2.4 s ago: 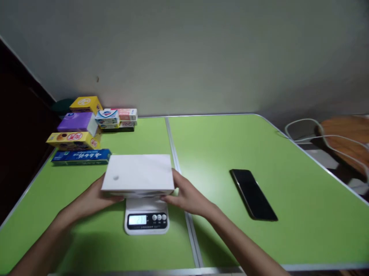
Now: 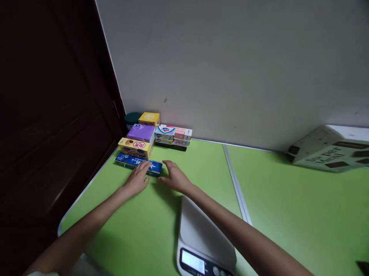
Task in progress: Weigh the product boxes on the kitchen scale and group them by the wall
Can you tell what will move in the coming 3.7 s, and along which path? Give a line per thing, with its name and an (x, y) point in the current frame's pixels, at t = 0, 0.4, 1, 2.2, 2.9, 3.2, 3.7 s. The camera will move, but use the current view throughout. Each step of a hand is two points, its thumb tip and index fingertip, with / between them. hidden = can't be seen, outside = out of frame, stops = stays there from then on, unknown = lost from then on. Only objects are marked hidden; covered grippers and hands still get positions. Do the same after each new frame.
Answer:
white Super Meal box: (334, 149) (334, 149) (334, 149) (334, 149) (334, 149) (334, 149) outside
blue toothpaste box: (138, 164) (155, 174) (208, 216) (200, 214) (253, 158) (262, 149) (312, 156)
left hand: (149, 178)/(155, 166) (141, 180)/(145, 163) (187, 222)/(191, 197) (176, 216)/(182, 189) (255, 162)/(244, 150) (258, 149)/(252, 140) (292, 156)/(290, 145)
right hand: (160, 180)/(161, 164) (171, 188)/(171, 172) (259, 253)/(251, 221) (268, 258)/(254, 218) (341, 191)/(327, 169) (347, 172)/(357, 159) outside

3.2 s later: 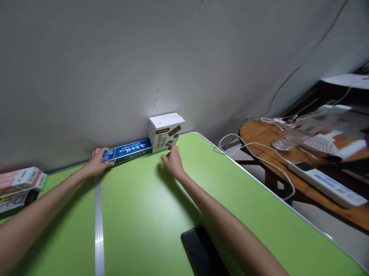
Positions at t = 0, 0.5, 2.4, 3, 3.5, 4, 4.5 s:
white Super Meal box: (165, 132) (190, 125) (187, 129) stops
blue toothpaste box: (128, 152) (155, 144) stops
yellow cream puff box: hidden hidden outside outside outside outside (140, 194)
left hand: (112, 161)/(110, 151) (141, 152)/(138, 143) outside unknown
right hand: (163, 154)/(165, 141) (184, 139)/(194, 130) outside unknown

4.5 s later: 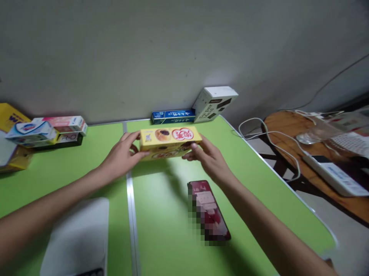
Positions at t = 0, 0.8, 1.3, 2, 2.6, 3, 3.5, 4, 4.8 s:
yellow cream puff box: (170, 142) (189, 99) (190, 101) (187, 103) stops
white and blue soap box: (32, 131) (32, 131) (32, 131) (32, 131) (29, 132) (33, 205) (59, 245) (66, 238) (154, 160)
left hand: (147, 149)/(145, 133) (172, 113)/(171, 103) (173, 114)/(170, 105) (86, 188)/(93, 171) (41, 213)/(47, 192) (16, 239)/outside outside/(40, 239) (49, 258)/(59, 217) (146, 169)/(147, 151)
right hand: (190, 142)/(185, 132) (192, 121)/(192, 115) (196, 124)/(196, 119) (98, 181)/(92, 176) (39, 141)/(35, 124) (47, 213)/(42, 188) (81, 266)/(76, 229) (89, 251)/(81, 221) (166, 168)/(161, 152)

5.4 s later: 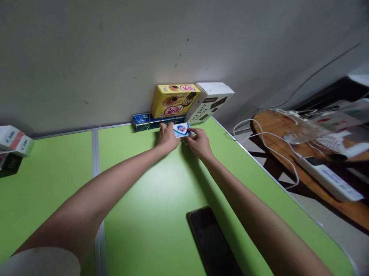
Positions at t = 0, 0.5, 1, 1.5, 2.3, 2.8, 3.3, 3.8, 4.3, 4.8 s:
white and yellow soap box: outside outside outside outside outside outside outside (94, 264) (183, 124) (184, 121)
left hand: (178, 139)/(173, 126) (171, 136)/(171, 124) (49, 208)/(65, 193) outside outside unknown
right hand: (186, 136)/(184, 129) (183, 134)/(180, 125) (101, 203)/(94, 202) outside outside outside outside outside/(117, 243) (187, 134)/(188, 125) (187, 129)/(188, 125)

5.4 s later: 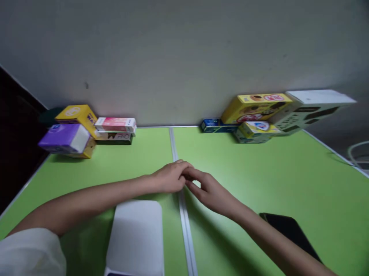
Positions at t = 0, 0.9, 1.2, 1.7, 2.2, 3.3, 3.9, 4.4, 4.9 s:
silver R&O toothpaste box: (114, 138) (113, 141) (127, 154) (130, 227) (129, 229) (184, 188) (223, 133) (216, 135) (216, 135)
left hand: (183, 178)/(194, 174) (115, 153)/(115, 144) (109, 167)/(113, 149) (102, 247)/(114, 209) (86, 257)/(102, 214) (162, 197)/(164, 182) (209, 139)/(205, 130) (197, 143)/(196, 130) (121, 139)/(124, 129)
right hand: (185, 181)/(175, 176) (127, 144)/(124, 141) (137, 160)/(135, 158) (159, 246)/(157, 230) (176, 263)/(166, 230) (223, 199)/(209, 178) (239, 140)/(238, 134) (217, 144)/(216, 135) (133, 137)/(133, 125)

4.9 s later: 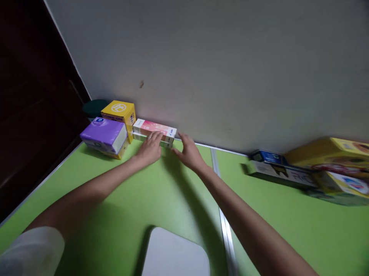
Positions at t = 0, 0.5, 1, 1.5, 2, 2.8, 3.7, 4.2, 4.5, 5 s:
pink toothpaste box: (155, 130) (180, 168) outside outside outside (306, 178) (296, 172) stops
light green toothpaste box: (155, 140) (155, 140) (155, 140) (155, 140) (155, 140) (155, 140) (155, 140) (159, 140) (191, 215) outside
left hand: (160, 148)/(165, 137) (158, 169)/(161, 148) outside/(149, 248) outside/(127, 230) outside/(138, 239) (274, 181)/(268, 161) (187, 157)/(192, 152) (158, 144)/(166, 137) (154, 216)/(170, 191) outside/(148, 262)
right hand: (174, 150)/(176, 135) (198, 184)/(200, 165) outside outside outside (360, 202)/(343, 181) (199, 167)/(195, 159) (172, 149)/(171, 137) (233, 244)/(223, 204) outside

